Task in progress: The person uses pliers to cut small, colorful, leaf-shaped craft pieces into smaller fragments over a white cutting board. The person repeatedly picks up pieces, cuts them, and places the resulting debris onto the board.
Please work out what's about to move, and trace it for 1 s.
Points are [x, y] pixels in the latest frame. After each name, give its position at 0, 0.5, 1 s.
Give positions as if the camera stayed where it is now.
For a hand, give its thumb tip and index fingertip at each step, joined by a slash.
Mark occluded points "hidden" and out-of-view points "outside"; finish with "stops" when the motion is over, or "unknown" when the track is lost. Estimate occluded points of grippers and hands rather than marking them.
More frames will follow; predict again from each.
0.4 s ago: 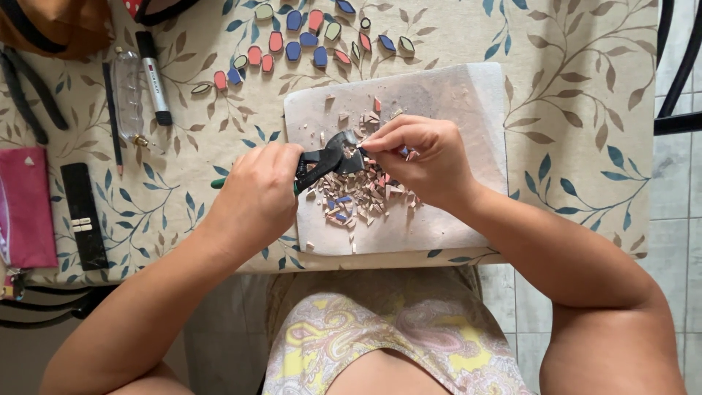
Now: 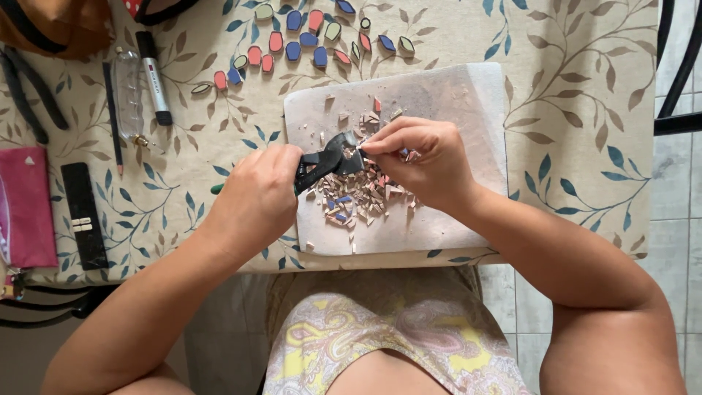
left hand: [279, 177]/[295, 166] [287, 180]/[295, 172] [298, 193]/[303, 173]
right hand: [371, 153]/[366, 152] [376, 149]/[369, 141] [372, 149]/[370, 107]

